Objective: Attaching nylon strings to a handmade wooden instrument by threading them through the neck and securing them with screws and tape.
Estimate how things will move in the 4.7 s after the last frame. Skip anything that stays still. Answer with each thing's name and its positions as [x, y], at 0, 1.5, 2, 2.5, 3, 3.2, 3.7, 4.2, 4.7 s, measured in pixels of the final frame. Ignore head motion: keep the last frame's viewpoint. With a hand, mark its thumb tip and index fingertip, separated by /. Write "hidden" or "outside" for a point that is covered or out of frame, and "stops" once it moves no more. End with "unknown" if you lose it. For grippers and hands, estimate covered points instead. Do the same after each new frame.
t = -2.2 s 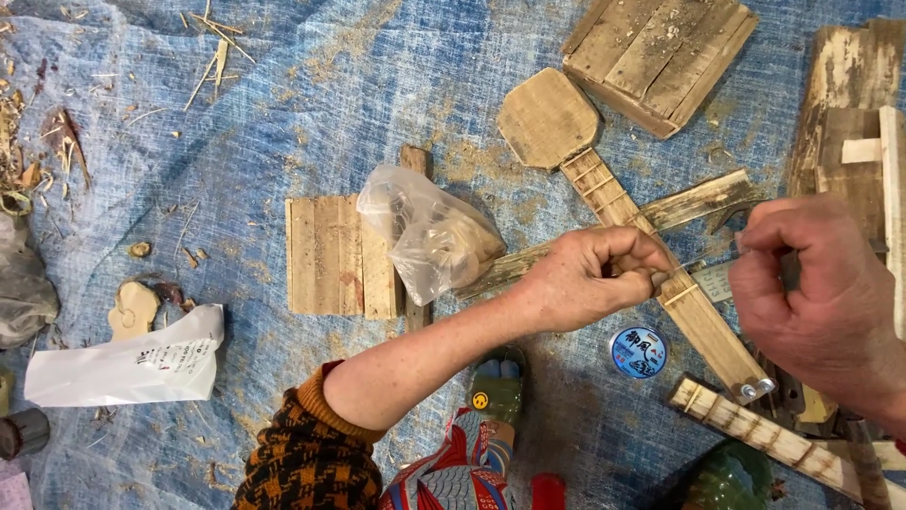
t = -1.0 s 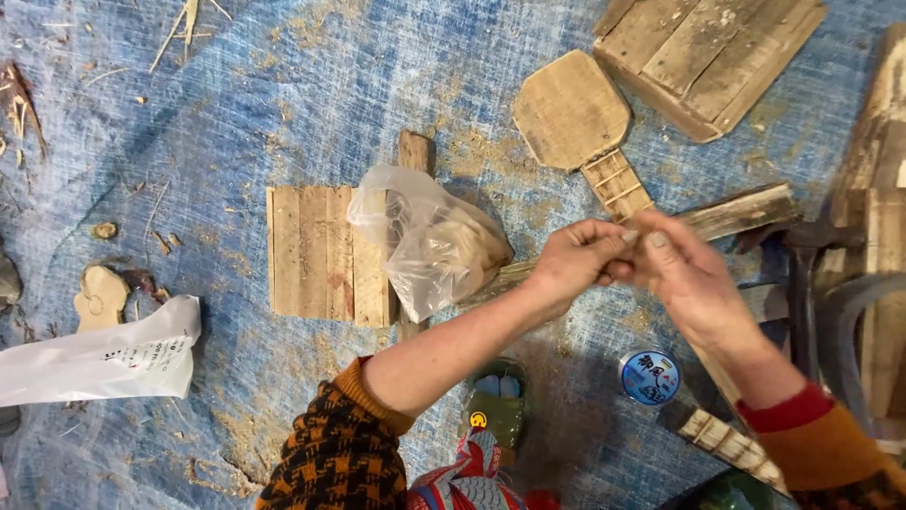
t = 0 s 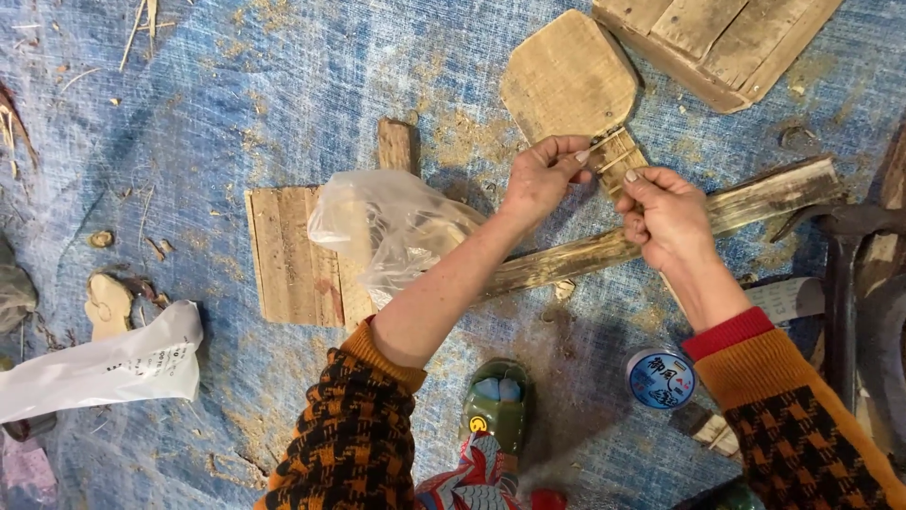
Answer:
clear nylon string: [609, 160] [608, 169] [629, 187] [657, 238] [681, 290] [693, 311] [721, 368] [743, 422] [737, 424]
left hand: [582, 154]/[586, 144] [585, 190]/[586, 186] [591, 209]/[591, 204] [599, 252]/[596, 249] [557, 333]/[567, 305] [639, 363]/[645, 349] [701, 401]/[737, 374] [708, 427]/[724, 418] [695, 428]/[711, 417]
right hand: [632, 171]/[633, 175] [631, 159]/[624, 161] [661, 204]/[660, 206] [696, 300]/[692, 296] [733, 384]/[724, 377] [735, 404]/[727, 402] [766, 451]/[759, 453] [778, 443]/[767, 437] [771, 440]/[762, 435]

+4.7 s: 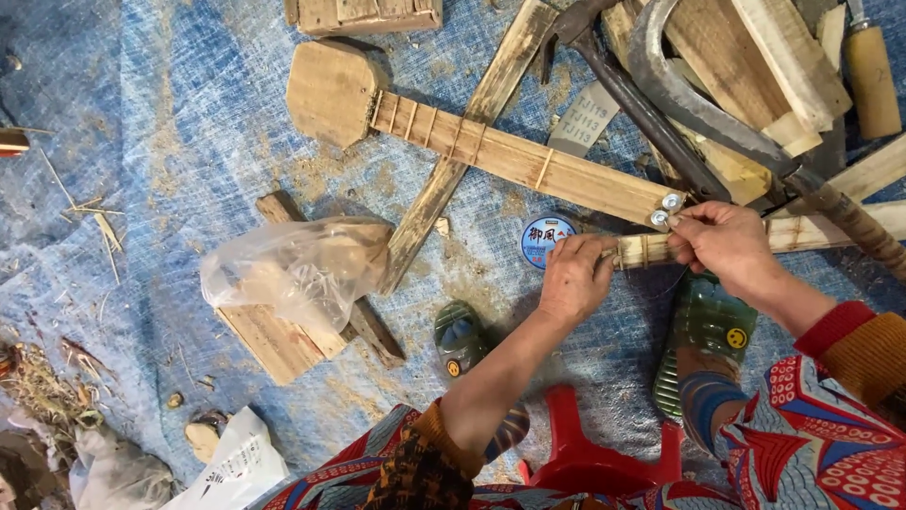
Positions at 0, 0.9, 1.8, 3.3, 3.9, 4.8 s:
clear nylon string: [640, 234] [645, 235] [654, 233] [652, 247] [661, 245] [698, 245]
left hand: [607, 262]/[613, 244] [611, 257]/[616, 241] [628, 263]/[639, 222] [655, 269]/[656, 271] [658, 270]/[661, 276] [674, 268]/[675, 270]
right hand: [677, 226]/[671, 228] [686, 225]/[680, 223] [677, 236]/[678, 234] [662, 246]/[664, 241] [672, 237]/[668, 232] [737, 238]/[748, 228]

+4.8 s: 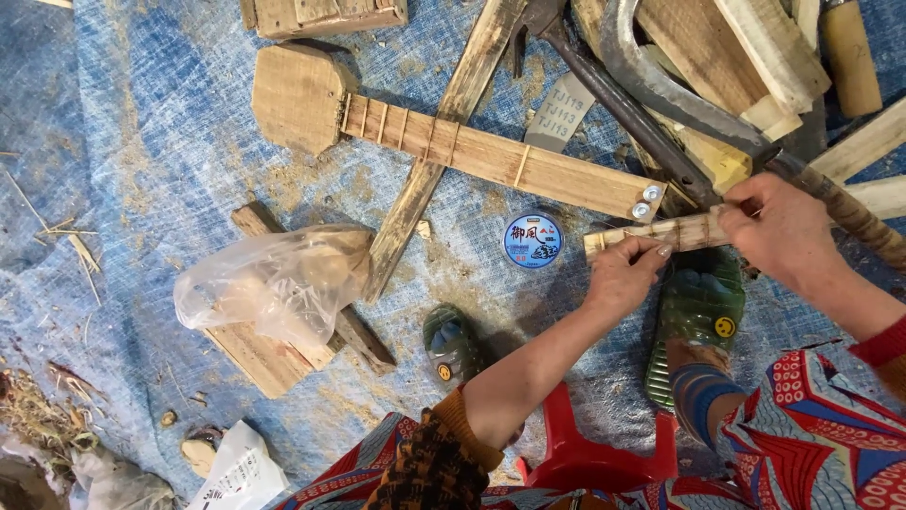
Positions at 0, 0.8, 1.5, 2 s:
clear nylon string: [689, 227] [636, 238] [638, 247] [656, 239]
left hand: [665, 252]/[666, 253] [661, 272]/[660, 270] [668, 272]/[664, 277] [660, 282]/[652, 271]
right hand: [728, 217]/[740, 205] [648, 245]/[640, 238] [631, 246]/[627, 242] [660, 217]/[653, 219]

